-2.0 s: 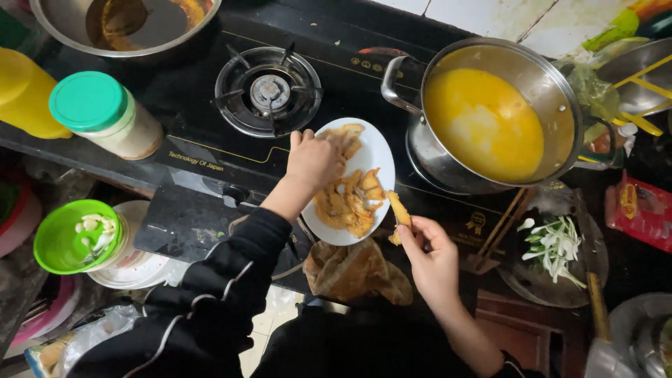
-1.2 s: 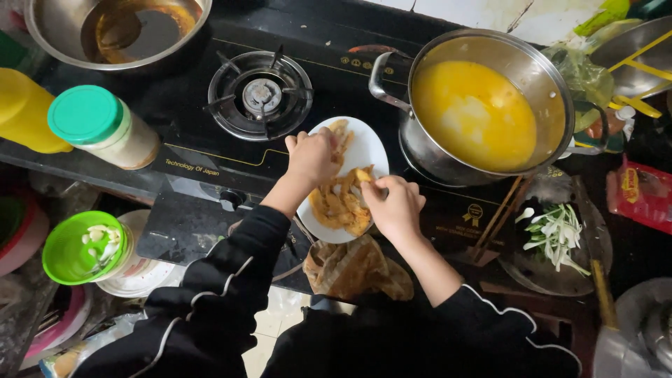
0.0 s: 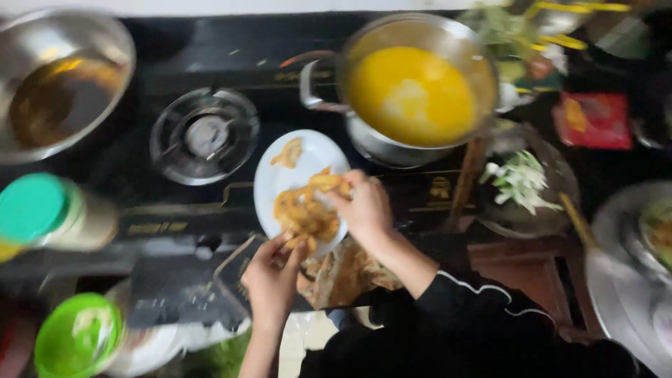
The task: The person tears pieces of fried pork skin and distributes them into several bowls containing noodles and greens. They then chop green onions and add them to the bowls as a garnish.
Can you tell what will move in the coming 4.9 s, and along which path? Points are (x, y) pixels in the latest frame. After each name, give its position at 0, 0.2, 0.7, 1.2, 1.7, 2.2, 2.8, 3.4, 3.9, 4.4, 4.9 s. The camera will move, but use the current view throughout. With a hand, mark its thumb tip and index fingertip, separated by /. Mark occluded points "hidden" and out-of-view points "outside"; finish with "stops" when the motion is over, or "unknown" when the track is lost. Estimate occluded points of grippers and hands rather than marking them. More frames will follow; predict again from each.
strip of fried pork skin: (328, 184) (372, 213) outside outside outside outside outside hidden hidden hidden hidden
small curled piece of fried pork skin: (300, 242) (320, 253) (565, 293) outside outside outside outside hidden hidden hidden hidden
left hand: (304, 245)/(291, 237) (317, 246)/(305, 237) (560, 311)/(554, 294) outside outside outside outside (453, 312)/(439, 297) (305, 267)/(299, 255) (304, 233)/(286, 226) (296, 212)/(283, 215)
right hand: (329, 195)/(341, 182) (373, 221)/(382, 213) (669, 328)/outside outside outside outside outside (645, 339)/(631, 329) (427, 313)/(420, 294) (337, 218)/(342, 202) (320, 204)/(328, 192)

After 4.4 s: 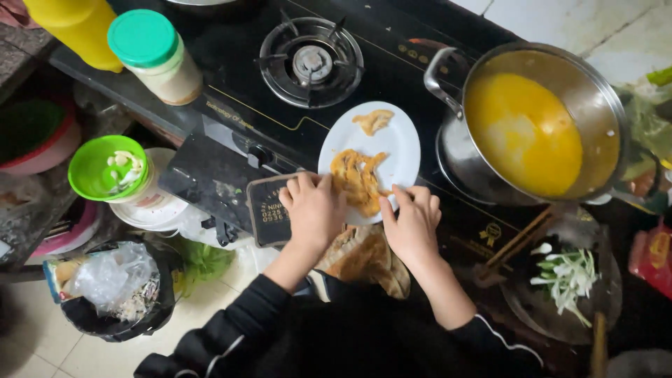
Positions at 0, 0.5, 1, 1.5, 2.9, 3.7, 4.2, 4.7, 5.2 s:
large golden clump of fried pork skin: (357, 178) (362, 172) (352, 166) (351, 166) (438, 296) outside outside outside outside
left hand: (343, 196)/(330, 181) (351, 172)/(336, 169) (356, 164)/(342, 172) (355, 168)/(336, 173) (420, 317)/(439, 316) outside outside outside outside
right hand: (381, 201)/(393, 190) (374, 180)/(385, 174) (364, 174)/(374, 168) (363, 173)/(376, 171) outside outside outside outside outside

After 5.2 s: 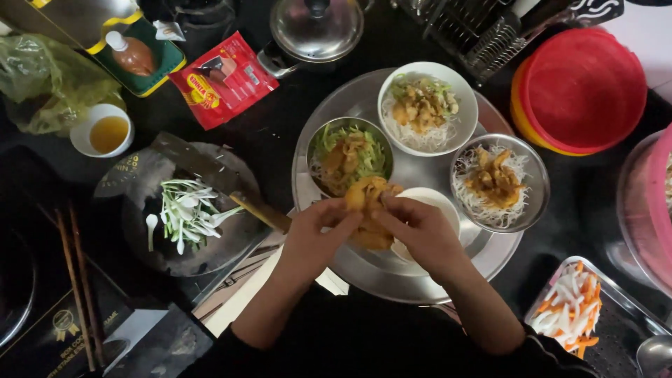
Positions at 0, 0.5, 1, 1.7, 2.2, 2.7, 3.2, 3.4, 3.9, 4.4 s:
large golden clump of fried pork skin: (370, 210) (364, 188) (366, 171) (402, 183) (443, 205) (442, 207) (440, 199) (470, 201) (552, 198) (549, 176)
left hand: (363, 212)/(347, 203) (360, 186)/(342, 187) (364, 174)/(344, 172) (334, 149)/(322, 154) (338, 156)/(323, 159) (364, 173)/(349, 177) (417, 205)/(405, 205) (421, 193)/(416, 200) (422, 103)/(411, 94) (425, 86)/(417, 83)
right hand: (373, 209)/(378, 201) (364, 194)/(373, 198) (369, 176)/(375, 182) (396, 176)/(408, 180) (441, 197)/(447, 205) (445, 199)/(445, 211) (433, 192)/(432, 204) (460, 200)/(449, 217) (533, 195)/(549, 209) (535, 178)/(545, 180)

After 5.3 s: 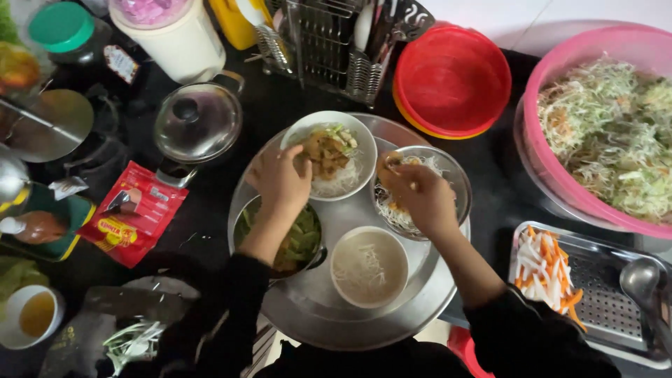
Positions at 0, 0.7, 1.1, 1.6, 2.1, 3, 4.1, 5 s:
large golden clump of fried pork skin: (391, 168) (329, 149) (317, 154) hidden hidden hidden hidden hidden
left hand: (307, 162)/(300, 152) (273, 327)/(266, 305) (262, 353)/(253, 334) outside outside outside outside outside
right hand: (390, 177)/(399, 170) (335, 155)/(332, 143) (337, 156)/(334, 149) outside outside outside outside outside

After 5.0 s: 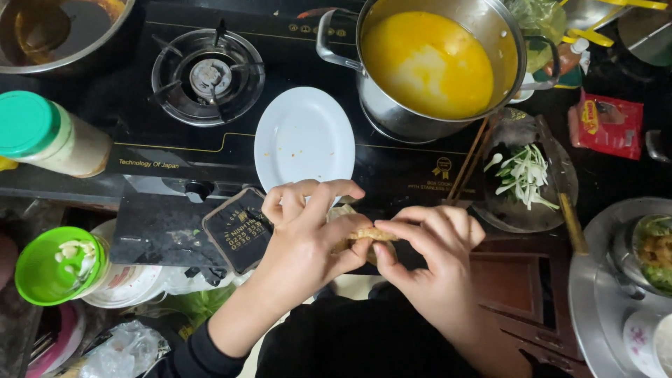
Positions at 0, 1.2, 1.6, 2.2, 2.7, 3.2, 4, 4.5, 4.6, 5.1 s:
pale flat piece of fried pork skin: (368, 234) (352, 228) (357, 220) (361, 224) (361, 219) (366, 220) (384, 220) (386, 223) (387, 224) (400, 223)
left hand: (376, 236)/(366, 227) (370, 224)/(364, 219) (376, 214)/(374, 214) (368, 215)/(372, 219) (363, 212)/(373, 219) (365, 227)/(363, 218) (385, 220)/(375, 224) (383, 219)/(378, 224) (384, 220)/(380, 226) (387, 218)/(385, 220)
right hand: (376, 240)/(378, 226) (379, 218)/(371, 218) (388, 214)/(385, 209) (395, 219)/(391, 214) (393, 212)/(388, 209) (382, 222)/(385, 214) (392, 221)/(393, 220) (405, 227)/(400, 222) (408, 228)/(403, 222) (421, 231)/(416, 226)

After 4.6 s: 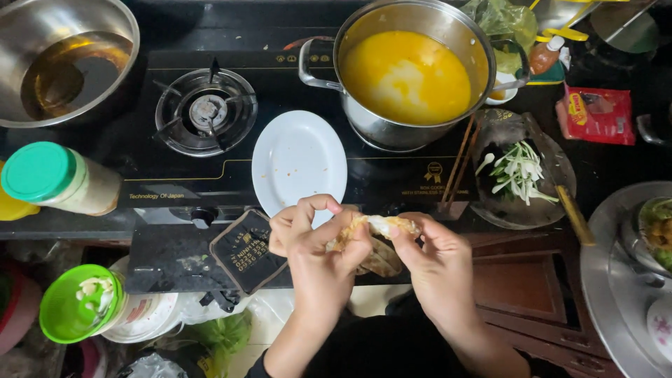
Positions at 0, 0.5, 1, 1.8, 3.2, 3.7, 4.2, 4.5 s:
pale flat piece of fried pork skin: (372, 227) (383, 224) (368, 220) (362, 205) (261, 162) (249, 190) (235, 247) (256, 251)
left hand: (367, 222)/(365, 229) (368, 220)/(367, 222) (353, 211)/(353, 214) (328, 192)/(332, 199) (258, 171)/(241, 163) (238, 191)/(231, 189) (231, 254)/(219, 243) (251, 261)/(248, 246)

